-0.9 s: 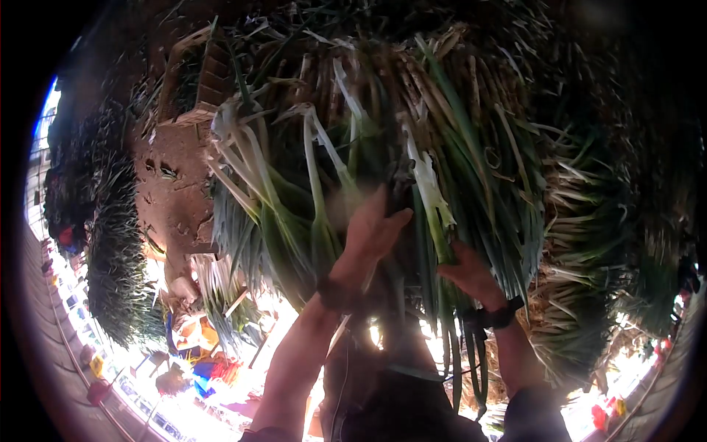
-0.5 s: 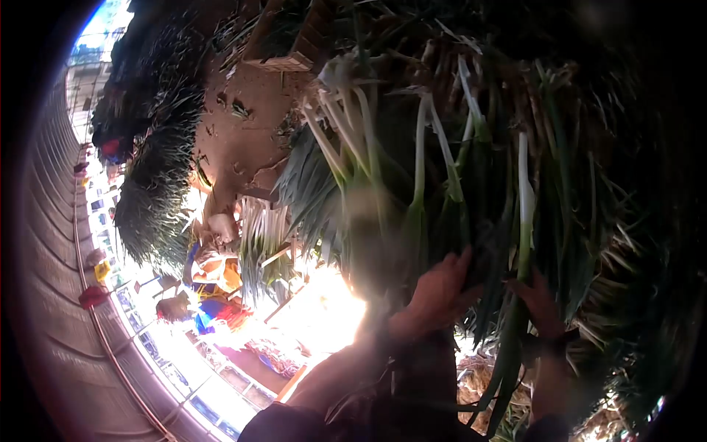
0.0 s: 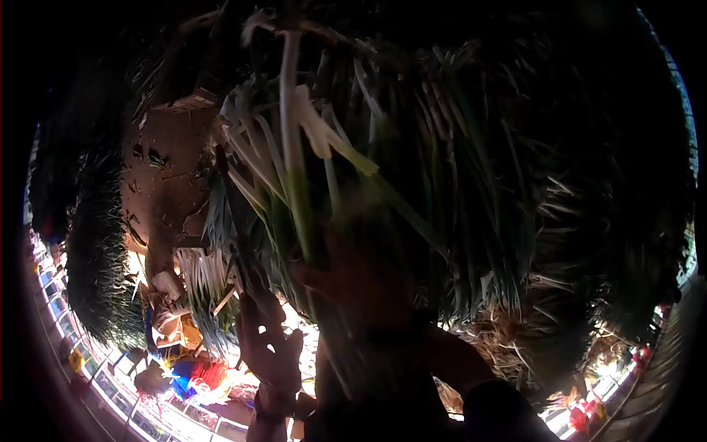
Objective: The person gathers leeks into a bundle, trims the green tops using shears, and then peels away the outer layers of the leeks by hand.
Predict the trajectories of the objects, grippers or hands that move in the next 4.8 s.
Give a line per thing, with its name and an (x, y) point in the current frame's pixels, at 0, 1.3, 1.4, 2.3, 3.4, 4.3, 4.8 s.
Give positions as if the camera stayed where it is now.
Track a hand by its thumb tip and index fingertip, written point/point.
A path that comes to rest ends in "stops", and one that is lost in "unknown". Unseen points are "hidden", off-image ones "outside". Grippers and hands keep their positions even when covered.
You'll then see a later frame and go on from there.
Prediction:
metal hand tool: (247, 263) (405, 267) (391, 269) (417, 280) (284, 238) (414, 279) (411, 246)
leek with white stalk: hidden hidden hidden (420, 229) (312, 233) (325, 197) (325, 197)
leek with curved white stalk: hidden hidden hidden hidden hidden (430, 221) (426, 247)
withered outer leek leaf: hidden (482, 151) (506, 119) hidden hidden hidden hidden
left hand: (303, 326)/(258, 289) (407, 327)/(391, 289) (400, 325)/(381, 284) (414, 332)/(395, 298) (311, 299)/(278, 251) (414, 330)/(394, 294) (420, 274)/(395, 242)
right hand: (305, 265)/(311, 222) (479, 169)/(487, 160) (508, 100)/(513, 91) (417, 249)/(430, 240) (320, 275)/(332, 253) (426, 233)/(438, 221) (420, 273)/(433, 257)

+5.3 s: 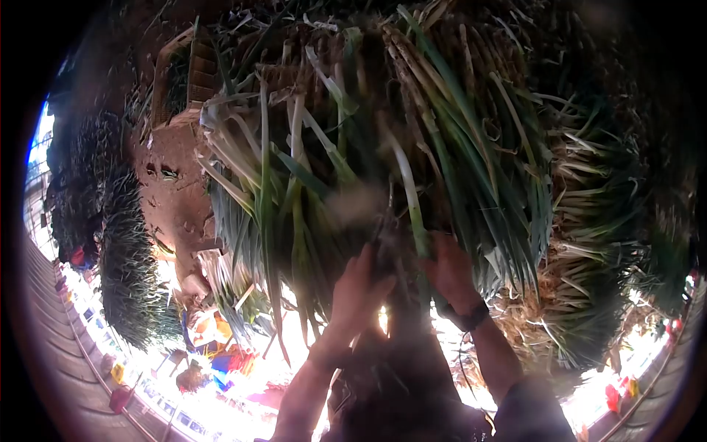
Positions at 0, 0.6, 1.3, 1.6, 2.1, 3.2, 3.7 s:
metal hand tool: (383, 243) (387, 232) (357, 252) (237, 278) (225, 224) hidden hidden
leek with curved white stalk: (420, 234) (408, 214) (423, 246) (523, 243) (327, 220) (291, 189) (272, 202)
left hand: (390, 274)/(365, 242) (390, 259)/(368, 220) (357, 297)/(335, 254) (254, 308)/(226, 277) (235, 237)/(215, 221) (252, 201)/(260, 197) (253, 202)/(258, 192)
right hand: (421, 260)/(432, 236) (404, 239)/(422, 215) (419, 268)/(420, 252) (489, 247)/(505, 225) (316, 233)/(325, 218) (284, 197)/(293, 166) (270, 210)/(274, 176)

